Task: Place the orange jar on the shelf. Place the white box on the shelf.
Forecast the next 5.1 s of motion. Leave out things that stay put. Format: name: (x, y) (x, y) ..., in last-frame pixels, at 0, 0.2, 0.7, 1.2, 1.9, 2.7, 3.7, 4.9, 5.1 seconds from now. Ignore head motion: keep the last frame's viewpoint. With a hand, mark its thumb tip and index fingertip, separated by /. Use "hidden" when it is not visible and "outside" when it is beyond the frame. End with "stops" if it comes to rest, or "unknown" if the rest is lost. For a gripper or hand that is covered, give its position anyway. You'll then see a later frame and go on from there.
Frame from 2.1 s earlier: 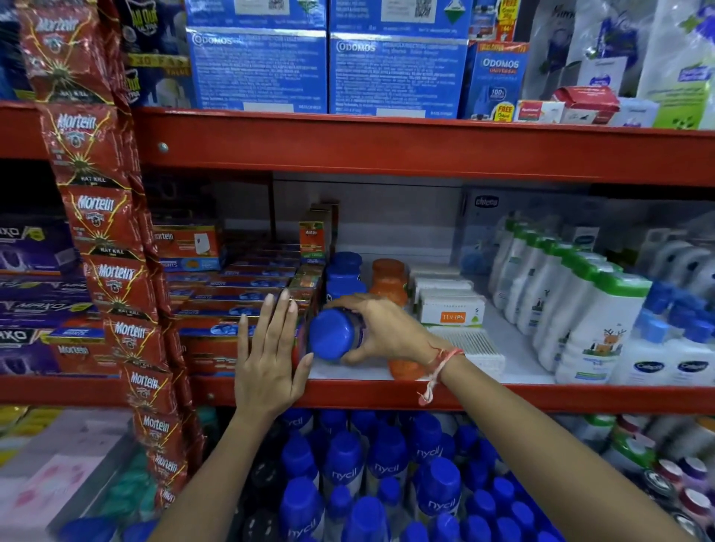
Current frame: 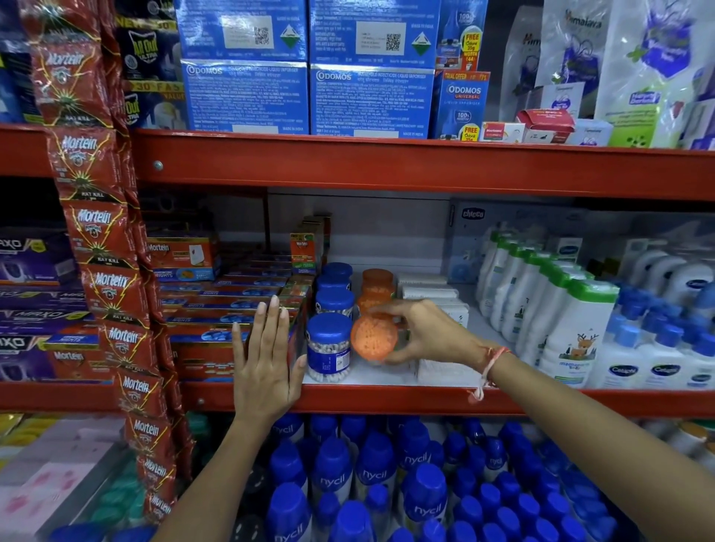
orange-lidded cotton bud jar: (374, 338) (379, 339) (385, 347) stops
white cotton bud box: (447, 371) (447, 371) (447, 371) (452, 360) (456, 352) (459, 351) (450, 360) (447, 360) (441, 358)
left hand: (299, 346)/(278, 304) (302, 347)/(279, 305) (301, 346)/(278, 305) (332, 355)/(310, 308) (334, 355)/(314, 310) (334, 356)/(315, 310) (335, 356)/(317, 310) (325, 336)/(310, 305) (312, 303)/(303, 304)
right hand: (380, 362)/(368, 311) (381, 351)/(375, 307) (413, 358)/(410, 314) (435, 377)/(426, 339) (435, 346)/(429, 339) (437, 341)/(433, 336) (441, 369)/(428, 331) (401, 329)/(406, 313) (363, 322)/(364, 309)

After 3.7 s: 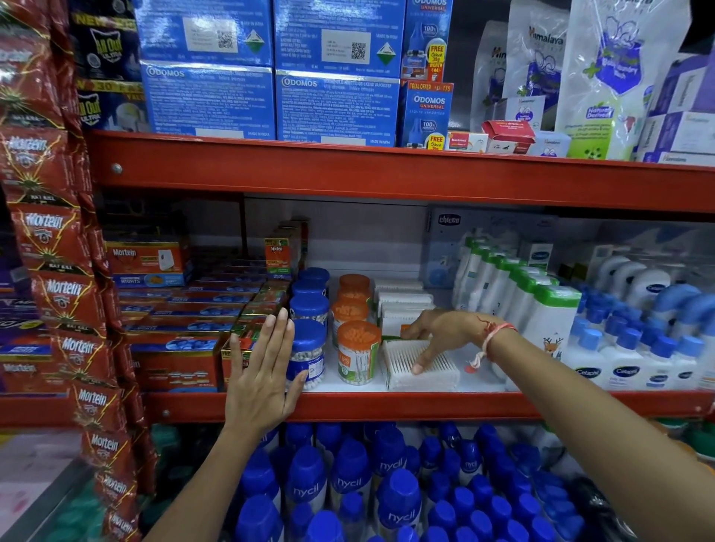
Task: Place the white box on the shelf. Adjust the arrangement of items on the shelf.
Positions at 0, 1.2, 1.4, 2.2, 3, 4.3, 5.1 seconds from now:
left hand: (306, 363)/(287, 317) (295, 343)/(281, 312) (281, 309)/(274, 311) (267, 331)/(251, 294) (264, 343)/(249, 304) (290, 361)/(279, 319) unknown
right hand: (413, 374)/(402, 336) (372, 335)/(378, 319) (334, 329)/(336, 316) (281, 351)/(300, 324) (291, 355)/(291, 320) (380, 320)/(381, 314) unknown

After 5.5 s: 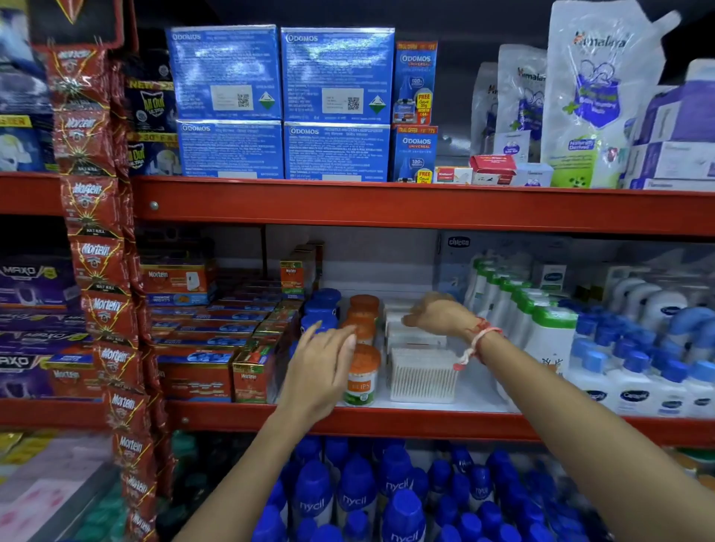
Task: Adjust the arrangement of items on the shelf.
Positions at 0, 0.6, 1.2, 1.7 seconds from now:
white cotton bud box: (423, 374) (423, 374) (432, 360) (426, 373)
left hand: (351, 334)/(353, 323) (441, 304)/(395, 342) (410, 363)/(410, 377) (397, 387)/(396, 342)
right hand: (407, 323)/(421, 335) (448, 340)/(453, 358) (456, 360)/(457, 338) (450, 392)/(463, 353)

